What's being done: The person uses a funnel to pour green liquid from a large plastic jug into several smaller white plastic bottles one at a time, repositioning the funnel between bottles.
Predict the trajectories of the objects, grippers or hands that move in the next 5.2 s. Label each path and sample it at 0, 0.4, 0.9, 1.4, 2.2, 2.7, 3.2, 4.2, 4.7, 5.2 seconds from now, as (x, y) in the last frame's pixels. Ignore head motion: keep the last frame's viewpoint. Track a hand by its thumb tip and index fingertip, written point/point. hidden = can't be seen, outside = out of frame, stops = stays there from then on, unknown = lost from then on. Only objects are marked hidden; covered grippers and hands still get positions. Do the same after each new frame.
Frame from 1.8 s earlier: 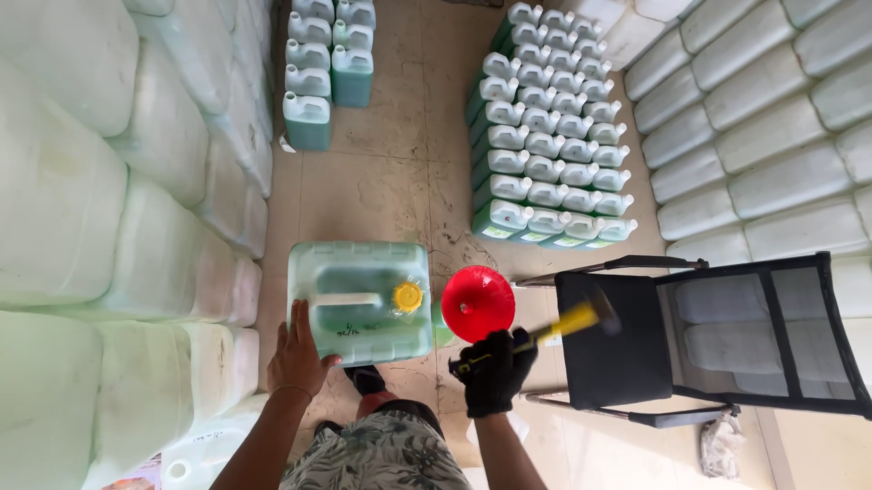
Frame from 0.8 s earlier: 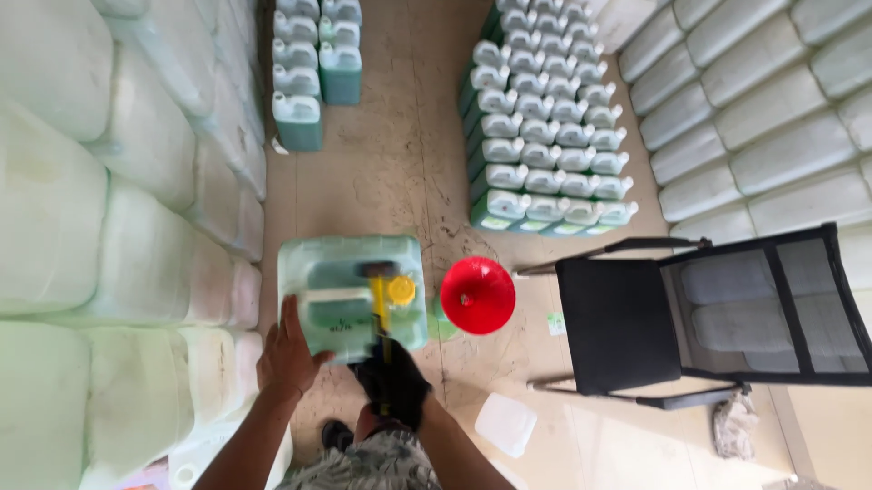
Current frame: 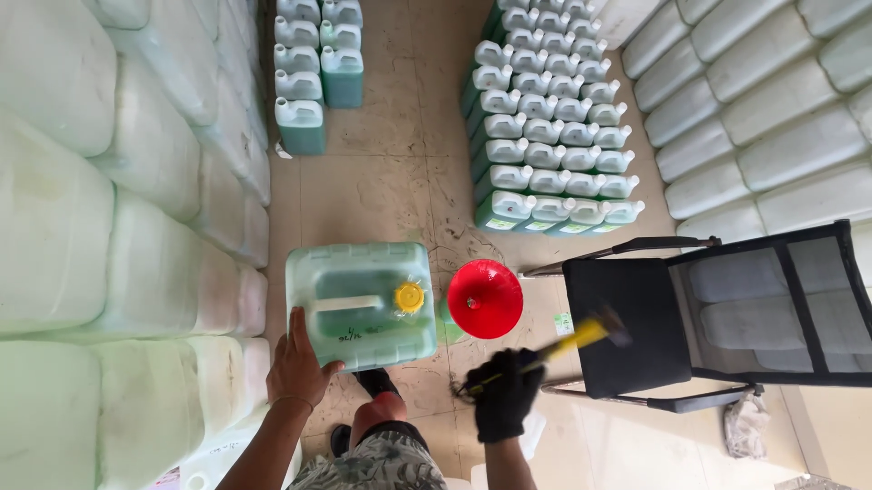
yellow and black hammer: (556, 350) (450, 286) (488, 305) (522, 315) (474, 316) (489, 303) (473, 290) (452, 292) (467, 278) (465, 274)
large jug of green liquid: (361, 305) (361, 305) (344, 314) stops
yellow screw cap: (410, 297) (410, 297) (410, 297) (410, 297) (384, 292) (395, 291) (405, 292) (409, 287) (412, 283) (418, 273)
left hand: (343, 364)/(298, 306) (336, 341)/(313, 296) (341, 316)/(333, 312) (341, 314)/(332, 313) (381, 318)/(395, 283) (399, 306)/(388, 283) (397, 313)/(394, 290) (417, 312)/(393, 287) (420, 304)/(395, 290) (421, 302)/(407, 271)
right hand: (505, 358)/(493, 361) (470, 336)/(450, 344) (481, 341)/(468, 346) (486, 342)/(468, 342) (455, 361)/(454, 356) (471, 342)/(470, 340) (464, 330)/(468, 329) (455, 333)/(462, 331) (467, 318)/(472, 321) (465, 313)/(468, 314)

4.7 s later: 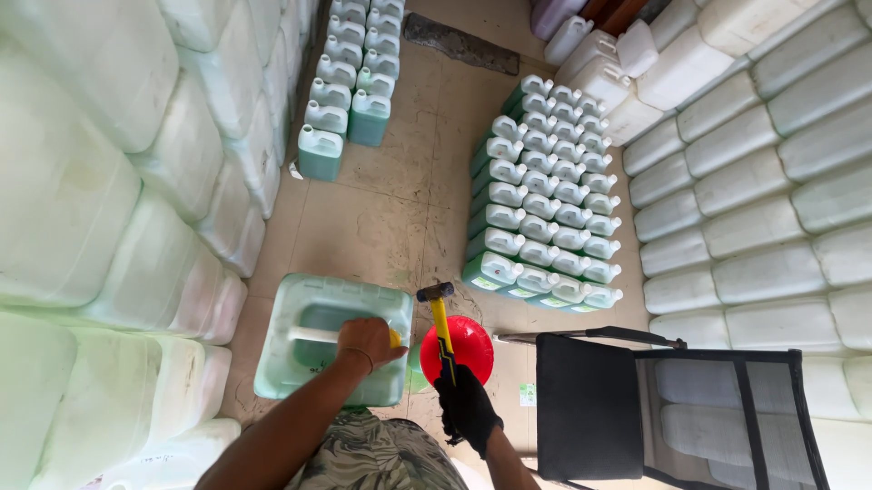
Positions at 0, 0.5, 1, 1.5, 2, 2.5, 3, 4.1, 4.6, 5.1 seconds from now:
yellow and black hammer: (444, 340) (442, 337) (458, 344) (443, 357) (433, 361) (413, 368) (349, 410) outside (254, 486) (227, 444)
yellow screw cap: (390, 339) (392, 336) hidden hidden hidden hidden (303, 430) outside outside outside
left hand: (398, 355)/(377, 337) (399, 354)/(392, 320) (398, 350)/(390, 321) (398, 339)/(395, 336) (397, 351)/(396, 355) (381, 341)/(381, 346) (277, 420)/(283, 404) outside outside outside
right hand: (437, 381)/(442, 383) (437, 374)/(441, 375) (444, 376)/(448, 379) (432, 397)/(437, 398) (423, 404)/(427, 402) (406, 417)/(411, 411) (361, 481)/(363, 461) outside outside (252, 467)/(225, 457)

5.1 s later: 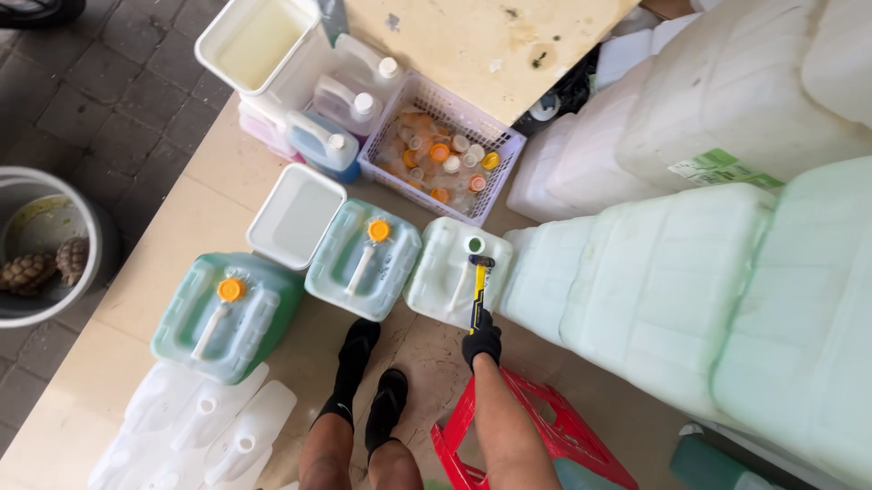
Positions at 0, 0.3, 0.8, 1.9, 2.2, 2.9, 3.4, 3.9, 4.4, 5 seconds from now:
yellow and black hammer: (478, 293) (482, 300) (471, 253) stops
small white plastic bottle: hidden outside outside outside outside (324, 461) (342, 448) (344, 442) outside outside
small white plastic bottle: (252, 433) (252, 433) (252, 433) (252, 433) (254, 409) (381, 466) (385, 465) (388, 464) outside outside
left hand: (286, 447)/(280, 443) (300, 483)/(295, 471) outside outside outside outside/(305, 480) (340, 489)/(332, 462) (343, 479)/(331, 451) outside outside
right hand: (467, 333)/(484, 305) (464, 358)/(485, 333) (408, 462)/(423, 437) (174, 456)/(180, 419) (262, 446)/(267, 437) outside/(401, 478) outside/(400, 470) outside/(407, 466) outside outside

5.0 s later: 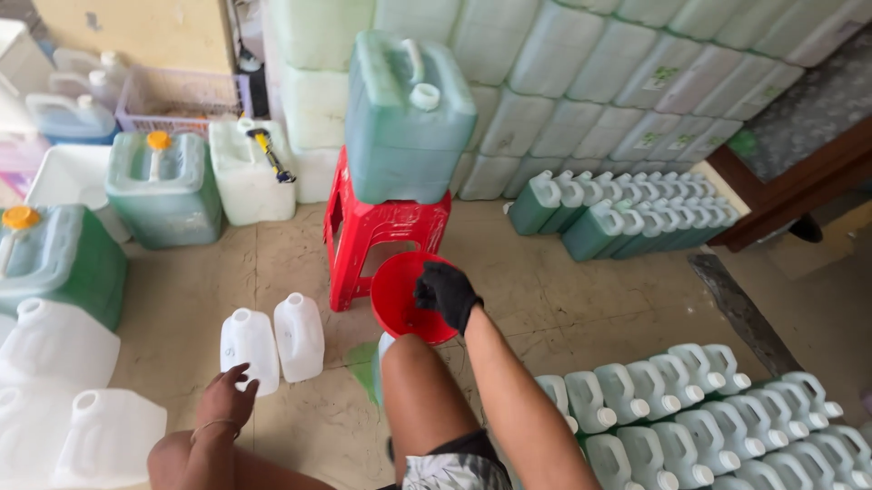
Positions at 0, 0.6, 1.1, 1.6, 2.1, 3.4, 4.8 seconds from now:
large jug of green liquid: (406, 120) (406, 120) (406, 120) (406, 120) (390, 138) (406, 130) (404, 162)
red funnel: (413, 297) (413, 297) (401, 314) (406, 301) stops
left hand: (256, 379)/(248, 362) (333, 331)/(319, 322) (346, 313)/(345, 306) (351, 260)/(344, 260) (350, 195)/(367, 210) (355, 222)/(354, 223) (372, 317)/(359, 301)
right hand: (425, 274)/(422, 265) (441, 274)/(446, 265) (433, 282)/(430, 281) (455, 225)/(450, 227) (397, 84)/(393, 88) (413, 108)/(413, 90) (427, 206)/(419, 209)

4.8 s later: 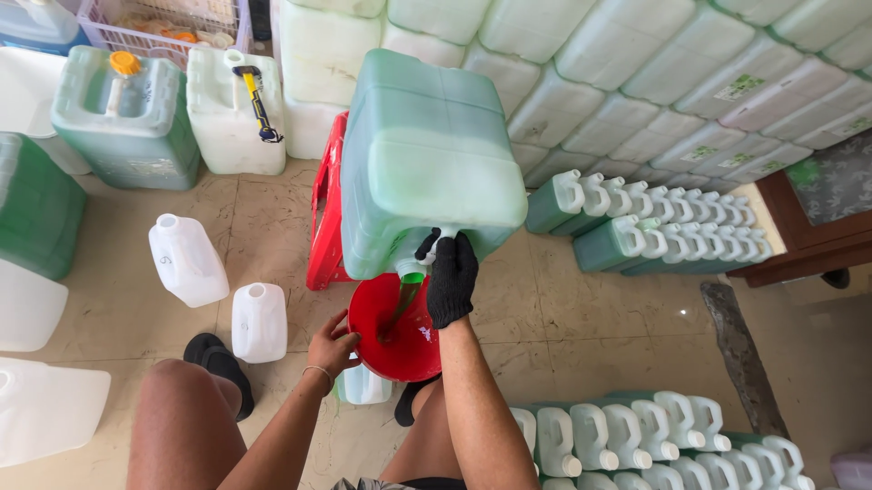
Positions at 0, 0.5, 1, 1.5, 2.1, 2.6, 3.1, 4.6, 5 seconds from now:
large jug of green liquid: (426, 166) (430, 166) (428, 168) (427, 161) (427, 150) (428, 155) (429, 148) stops
left hand: (358, 338)/(348, 310) (359, 336)/(348, 308) (363, 333)/(349, 307) (361, 329)/(348, 304) (360, 334)/(349, 309) (362, 333)/(351, 310) (366, 328)/(357, 307) (369, 324)/(359, 305) (369, 314)/(362, 295)
right hand: (445, 238)/(433, 239) (446, 239)/(435, 252) (444, 238)/(431, 253) (447, 234)/(431, 249) (460, 180)/(439, 204) (475, 80)/(463, 120) (469, 85)/(455, 113) (463, 109)/(453, 118) (465, 115)/(454, 117)

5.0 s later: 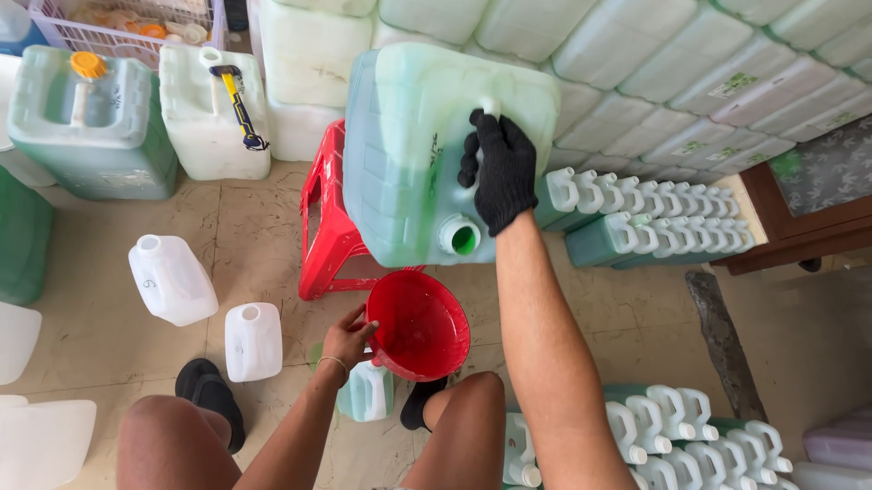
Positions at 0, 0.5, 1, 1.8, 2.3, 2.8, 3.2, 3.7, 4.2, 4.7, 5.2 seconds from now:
large jug of green liquid: (447, 154) (446, 139) (441, 110) stops
red funnel: (417, 325) (415, 322) (414, 337) (412, 332) (412, 332) (412, 332) (412, 332) (412, 332) (412, 332) (361, 333) (339, 343)
small white plastic bottle: (172, 279) (172, 279) (172, 279) (172, 279) (169, 263) (171, 274) (252, 362) (265, 394) (277, 414) stops
small white plastic bottle: (253, 342) (253, 342) (253, 342) (253, 342) (249, 332) (263, 335) (307, 369) (321, 390) (332, 410) stops
left hand: (377, 324)/(366, 304) (372, 320)/(362, 302) (365, 326)/(362, 307) (343, 319)/(340, 307) (188, 282)/(159, 273) (200, 299)/(162, 297) (262, 389)/(249, 383) (276, 408)/(250, 395) (334, 342)/(331, 333) (299, 356)/(292, 331) (277, 367)/(270, 345)
right hand: (484, 119)/(471, 121) (485, 101)/(473, 99) (469, 60)/(466, 68) (476, 42)/(476, 28) (258, 323)/(270, 310) (276, 362)/(274, 345) (312, 397)/(329, 367) (338, 411)/(348, 383) (473, 333)/(464, 331) (422, 324)/(417, 312) (404, 328)/(398, 321)

